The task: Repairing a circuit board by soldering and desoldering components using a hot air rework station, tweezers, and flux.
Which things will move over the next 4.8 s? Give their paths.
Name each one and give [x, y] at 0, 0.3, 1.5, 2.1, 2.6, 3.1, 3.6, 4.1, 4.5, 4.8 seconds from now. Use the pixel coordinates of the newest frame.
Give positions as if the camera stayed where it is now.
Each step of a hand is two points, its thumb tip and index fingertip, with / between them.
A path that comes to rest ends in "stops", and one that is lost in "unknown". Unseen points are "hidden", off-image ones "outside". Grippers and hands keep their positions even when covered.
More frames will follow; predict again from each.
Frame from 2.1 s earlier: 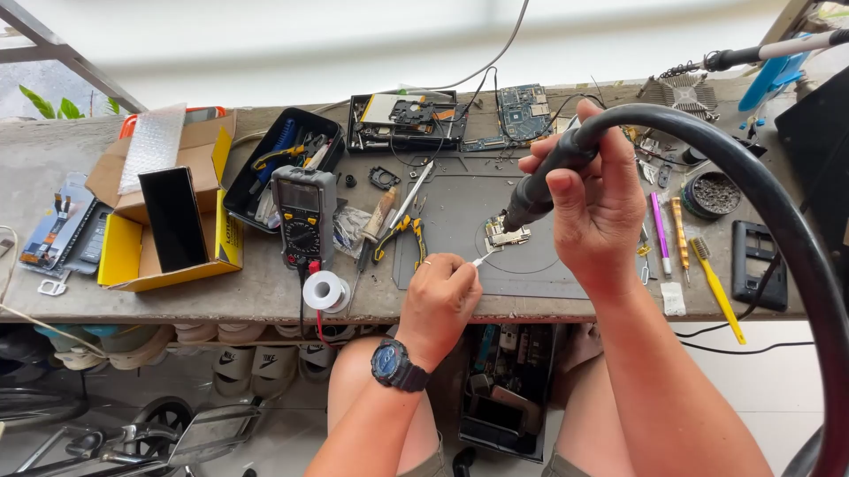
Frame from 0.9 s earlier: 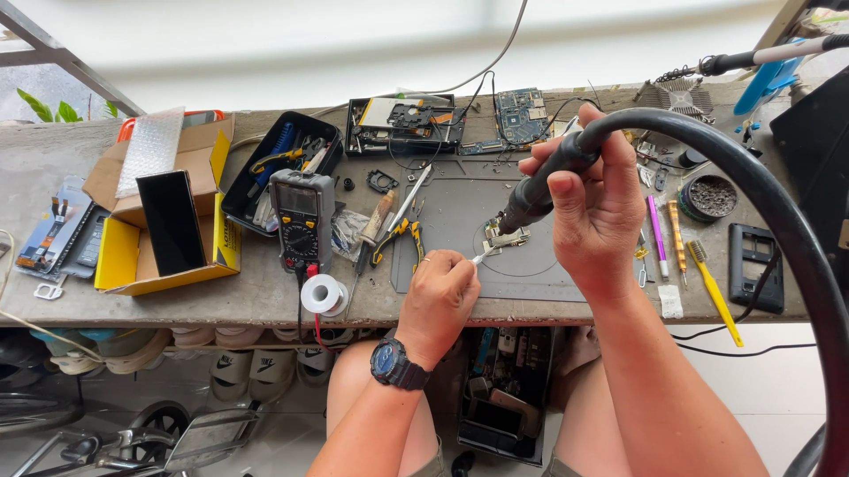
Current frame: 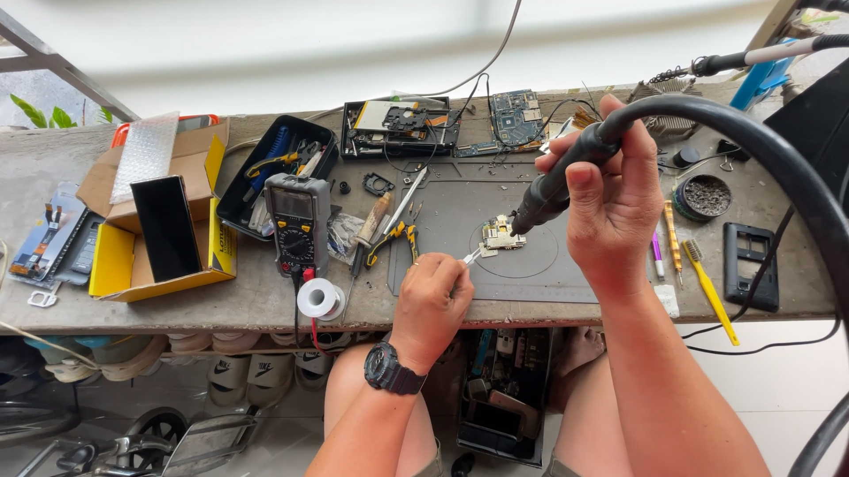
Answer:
black hot air gun with hose: [565, 176] [568, 176] [582, 175] [573, 181] [554, 186] [527, 191] stops
metal tweezers: [470, 258] [470, 260] [493, 260] [493, 259] [488, 272] [446, 265] [450, 265] [450, 264] [464, 265] [463, 266]
left hand: [458, 270]/[456, 281] [464, 271]/[463, 274] [485, 268]/[484, 267] [482, 268]/[477, 292] [478, 279]/[469, 305] [442, 276]/[438, 269] [448, 275]/[447, 269] [445, 277]/[444, 266] [454, 277]/[449, 283] [453, 280]/[449, 284]
right hand: [581, 168]/[606, 107] [589, 166]/[618, 105] [605, 163]/[638, 102] [595, 170]/[624, 110] [571, 176]/[599, 117] [534, 188]/[555, 129] stops

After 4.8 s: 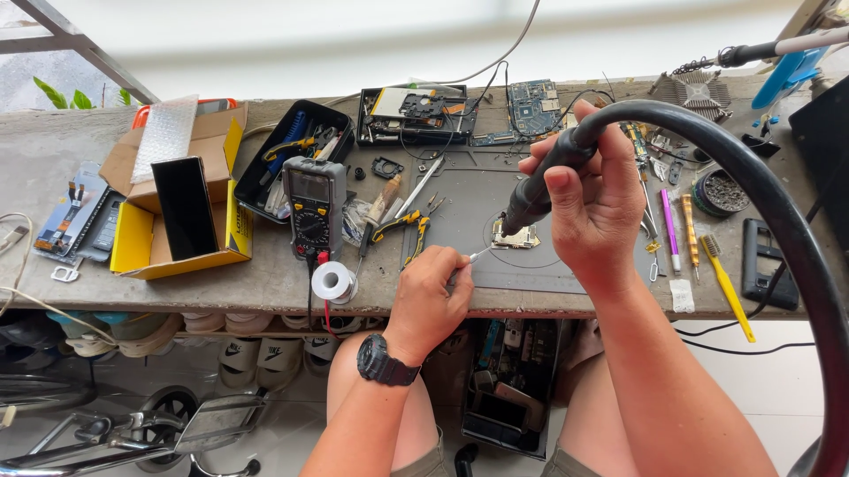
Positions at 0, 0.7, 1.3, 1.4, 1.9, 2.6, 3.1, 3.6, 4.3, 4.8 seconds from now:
left hand: [466, 268]/[462, 271] [461, 266]/[464, 258] [456, 265]/[458, 271] [456, 267]/[459, 271] [457, 267]/[460, 271] [460, 262]/[464, 269] [456, 263]/[462, 271] [462, 269]/[459, 284] [467, 270]/[466, 293] [474, 276]/[473, 293]

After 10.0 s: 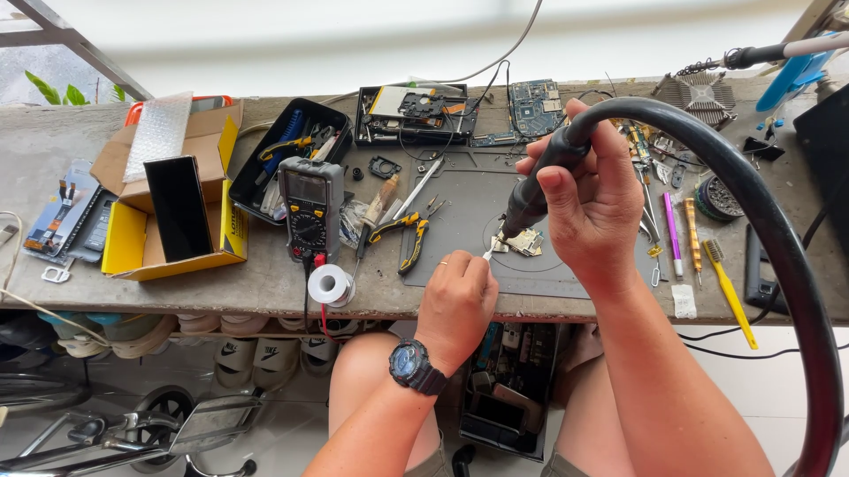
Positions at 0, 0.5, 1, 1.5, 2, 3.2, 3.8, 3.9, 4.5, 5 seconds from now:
black hot air gun with hose: [544, 176] [544, 172] [540, 170] [541, 172] [546, 173] [548, 172] [548, 173] [551, 172] [606, 173] [613, 174]
metal tweezers: [488, 253] [488, 253] [489, 253] [489, 253] [488, 253] [488, 253] [485, 253] [484, 250] [476, 228] [486, 247]
left hand: [480, 272]/[476, 285] [480, 271]/[476, 285] [478, 271]/[476, 286] [479, 270]/[475, 286] [478, 270]/[474, 286] [477, 270]/[476, 284] [465, 270]/[467, 286] [471, 266]/[467, 282] [448, 251]/[459, 253] [467, 261]/[474, 260]
right hand: [548, 172]/[573, 111] [548, 166]/[576, 107] [545, 166]/[572, 106] [545, 166]/[571, 107] [550, 168]/[576, 108] [554, 164]/[581, 106] [554, 166]/[582, 105] [558, 165]/[587, 107] [649, 160]/[684, 89] [651, 161]/[683, 93]

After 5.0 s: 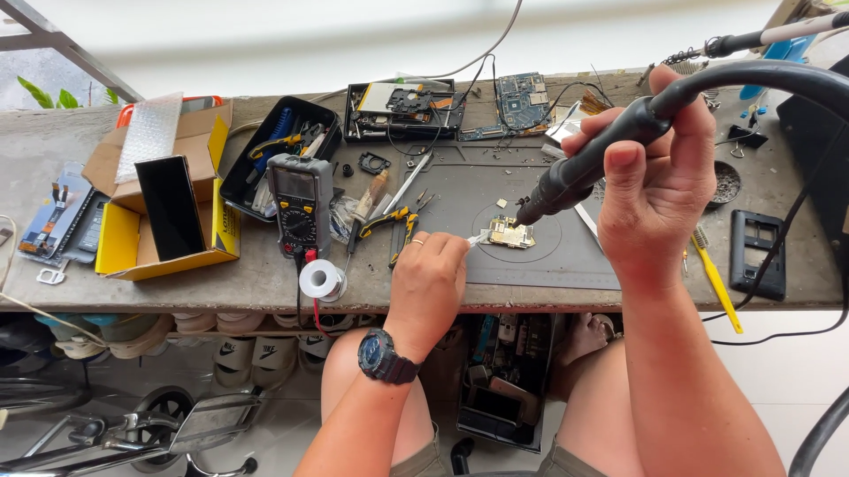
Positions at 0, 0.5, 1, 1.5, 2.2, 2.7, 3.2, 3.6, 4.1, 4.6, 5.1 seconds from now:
black hot air gun with hose: [590, 162] [549, 172] [546, 170] [545, 170] [547, 169] [548, 169] [548, 169] [547, 168] [539, 172] stops
left hand: [457, 254]/[464, 253] [459, 264]/[461, 255] [449, 257]/[447, 264] [451, 259]/[452, 263] [434, 261]/[450, 263] [439, 258]/[453, 262] [447, 254]/[455, 261] stops
right hand: [625, 148]/[655, 81] [559, 167]/[584, 102] [555, 165]/[578, 104] [554, 164]/[579, 104] [555, 164]/[582, 104] [558, 163]/[584, 104] [558, 166]/[584, 104] [556, 163]/[582, 104] [547, 167]/[572, 105] stops

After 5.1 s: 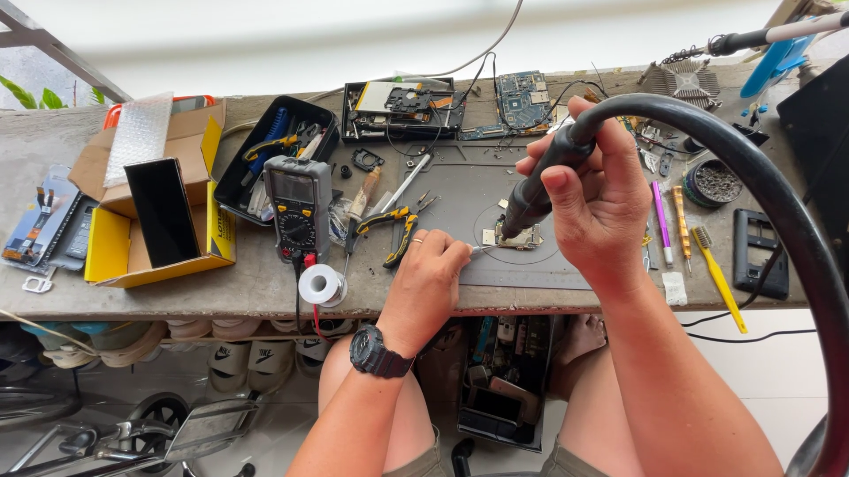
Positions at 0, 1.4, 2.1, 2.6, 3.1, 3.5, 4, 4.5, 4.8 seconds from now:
right hand: [551, 172]/[575, 108] [557, 171]/[577, 107] [562, 167]/[586, 103] [562, 166]/[586, 104] [562, 167]/[585, 105] [562, 166]/[586, 105] stops

